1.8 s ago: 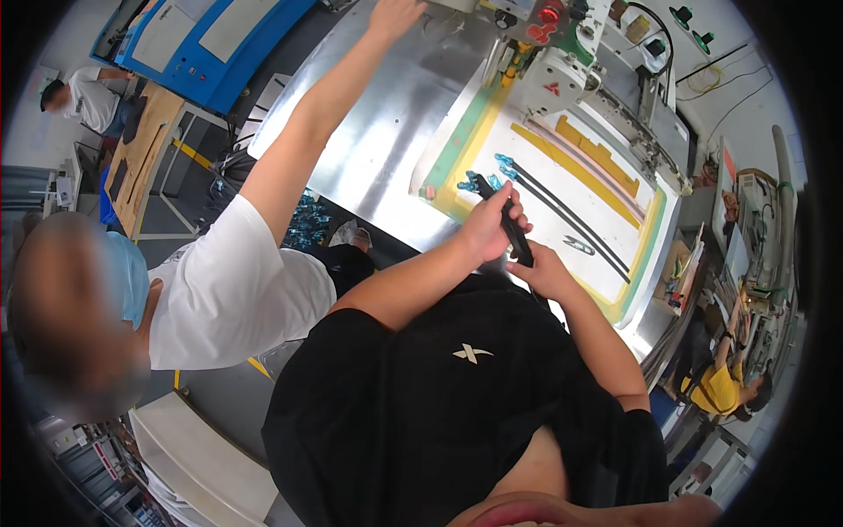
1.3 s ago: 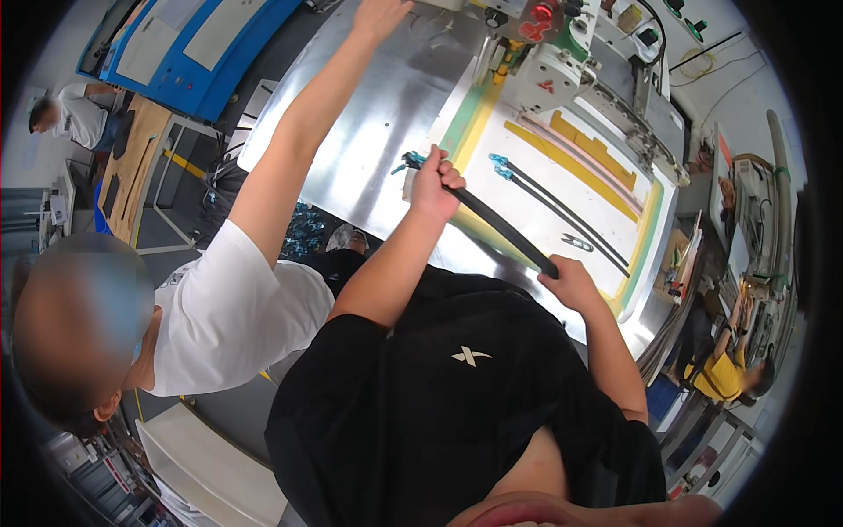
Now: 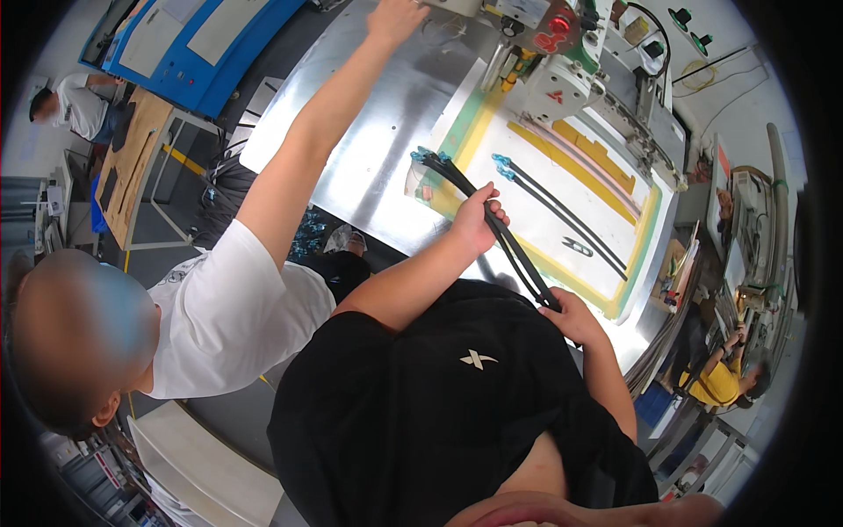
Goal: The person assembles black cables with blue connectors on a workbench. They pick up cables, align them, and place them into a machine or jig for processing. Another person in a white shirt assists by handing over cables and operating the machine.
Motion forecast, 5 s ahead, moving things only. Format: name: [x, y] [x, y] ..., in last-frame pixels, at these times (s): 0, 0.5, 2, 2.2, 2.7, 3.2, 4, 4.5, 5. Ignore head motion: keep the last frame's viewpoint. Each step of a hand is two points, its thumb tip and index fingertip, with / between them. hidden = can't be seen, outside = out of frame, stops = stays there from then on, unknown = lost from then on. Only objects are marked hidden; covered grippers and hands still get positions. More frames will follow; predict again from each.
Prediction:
bundle of black straps with blue clips: [507, 244] [523, 293] [552, 317] [552, 316] [552, 317] [536, 286] [515, 237] [520, 251] [524, 274]
left hand: [489, 183]/[492, 194] [496, 223]/[500, 235] [536, 256]/[538, 266] [536, 256]/[538, 267] [536, 257]/[539, 268] [515, 219]/[519, 231] [476, 161]/[482, 173] [467, 149]/[469, 169] [487, 175]/[489, 196]
right hand: [539, 312]/[542, 308] [568, 350]/[565, 351] [573, 364]/[573, 359] [573, 365]/[574, 361] [572, 366]/[573, 363] [560, 338]/[563, 339] [540, 290]/[549, 289] [562, 327]/[569, 328] [543, 325]/[549, 329]

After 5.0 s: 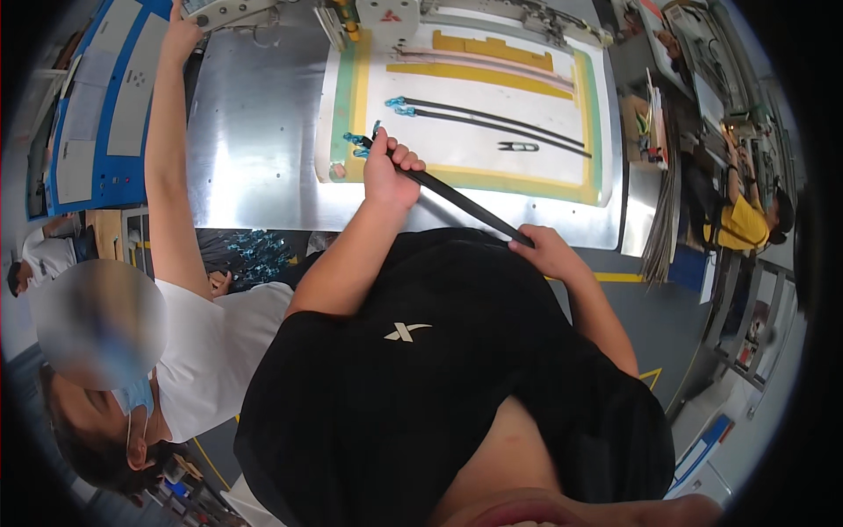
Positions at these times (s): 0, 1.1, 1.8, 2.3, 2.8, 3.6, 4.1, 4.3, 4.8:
bundle of black straps with blue clips: [464, 203] [457, 213] [459, 215] [478, 218] [498, 221] [525, 224] [586, 225] [660, 233] [687, 297]
right hand: [511, 245]/[523, 245] [511, 251]/[520, 252] [512, 253]/[520, 254] [528, 255]/[534, 256] [544, 256]/[551, 258] [567, 257]/[573, 259] [624, 257]/[620, 262] [700, 279]/[689, 263] [691, 321]/[686, 333]

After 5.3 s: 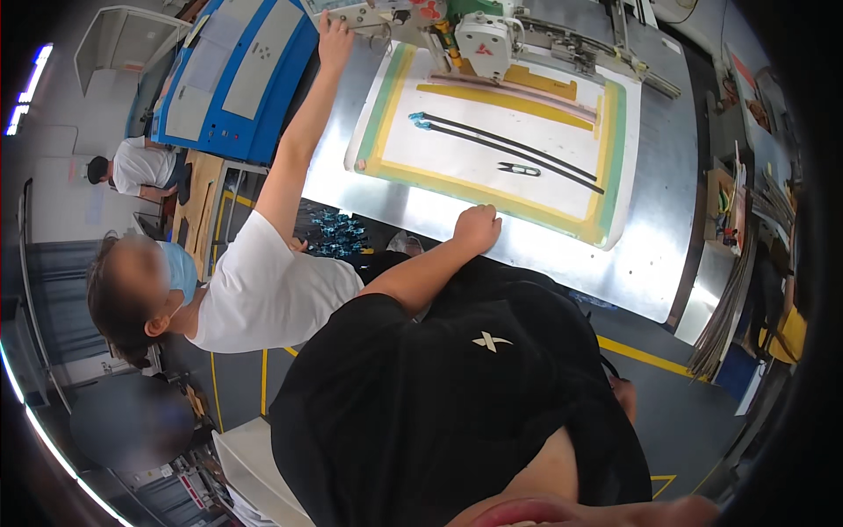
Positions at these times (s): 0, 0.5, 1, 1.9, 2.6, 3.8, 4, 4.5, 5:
left hand: [500, 222]/[491, 221] [490, 216]/[480, 217] [440, 198]/[431, 200] [436, 193]/[427, 196] [428, 185]/[422, 188] [422, 193]/[409, 201] [397, 183]/[387, 190] [420, 120]/[418, 108] [436, 102]/[427, 80]
right hand: [612, 377]/[614, 384] [594, 353]/[599, 361] [546, 353]/[551, 363] [543, 343]/[542, 358] [552, 329]/[548, 352] [538, 272]/[535, 276] [530, 305]/[532, 311] [529, 204]/[542, 194] [479, 192]/[486, 181]

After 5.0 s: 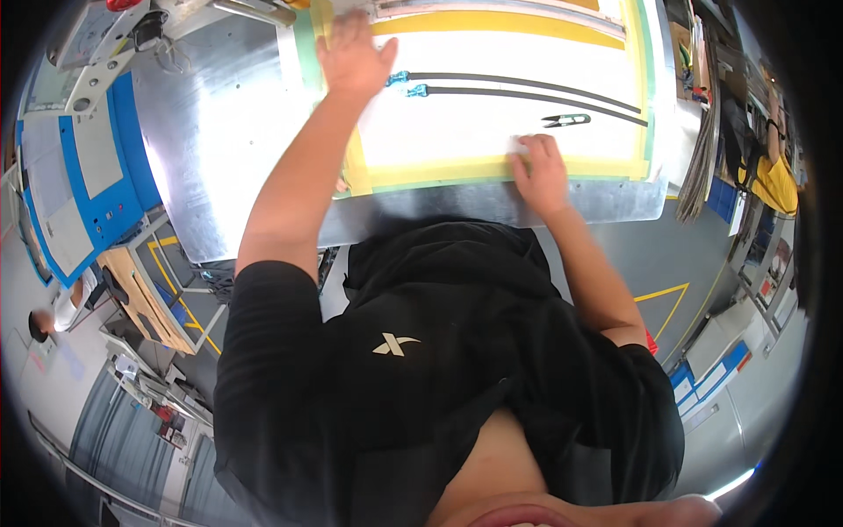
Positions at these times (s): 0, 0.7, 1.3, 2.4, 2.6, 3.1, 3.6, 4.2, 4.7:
black strap with blue clip: [524, 82] [526, 75] [511, 58] [593, 18] [595, 19] [586, 14] [585, 14] [592, 16] [443, 3]
thread snips: [566, 120] [560, 116] [465, 125] stops
left hand: [394, 39]/[360, 10] [400, 76]/[400, 60] [385, 54]/[386, 48] [363, 26]/[372, 8] [362, 26]/[371, 7] [362, 29]/[372, 8] [366, 31]/[374, 7] [365, 29]/[372, 6] [354, 30]/[371, 8]
right hand: [517, 158]/[521, 141] [554, 132]/[554, 111] [431, 64]/[425, 44] [413, 7]/[400, 6] [410, 7]/[397, 6] [406, 7]/[396, 7] [405, 8]/[394, 7] outside [563, 9]/outside

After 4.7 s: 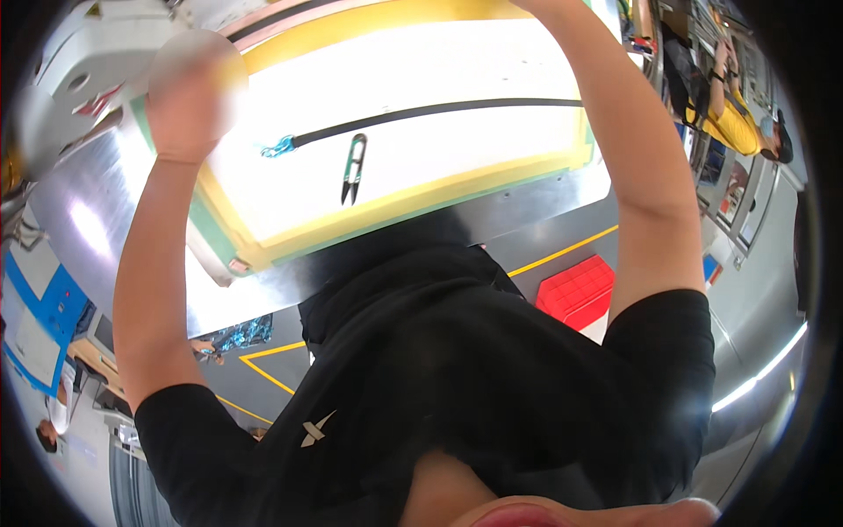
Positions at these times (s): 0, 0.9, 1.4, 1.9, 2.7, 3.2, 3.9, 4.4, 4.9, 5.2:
black strap with blue clip: [310, 5] outside hidden hidden hidden outside outside outside outside outside
left hand: [204, 80]/[215, 47] [202, 83]/[212, 46] [219, 74]/[211, 39] [224, 96]/[204, 71] [237, 91]/[207, 51] [238, 90]/[209, 51] [238, 87]/[209, 49] [236, 88]/[211, 53] [226, 82]/[203, 50] [197, 66]/[176, 41]
right hand: outside [557, 12]/outside [325, 26]/[311, 3] [314, 33]/[303, 5] [268, 55]/[248, 31] [259, 53]/[244, 31] [259, 52]/[248, 27] [255, 58]/[244, 42] [264, 53]/[256, 45] [522, 128]/[522, 113]

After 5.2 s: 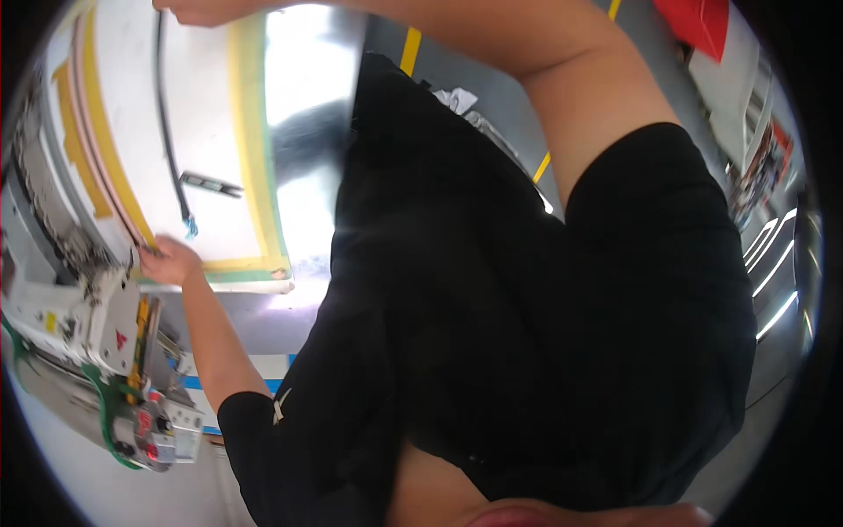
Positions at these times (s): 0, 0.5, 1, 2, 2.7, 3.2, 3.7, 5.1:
black strap with blue clip: [92, 165] [76, 147] [108, 152] [59, 133] hidden hidden hidden [53, 107]
left hand: [156, 237]/[139, 249] [147, 230]/[131, 244] [165, 213]/[142, 231] [164, 214]/[141, 233] [163, 219]/[138, 242] [163, 214]/[141, 234] stops
right hand: [181, 18]/[174, 13] outside [146, 170]/[134, 176] [141, 224]/[128, 227] [140, 222]/[130, 222] stops

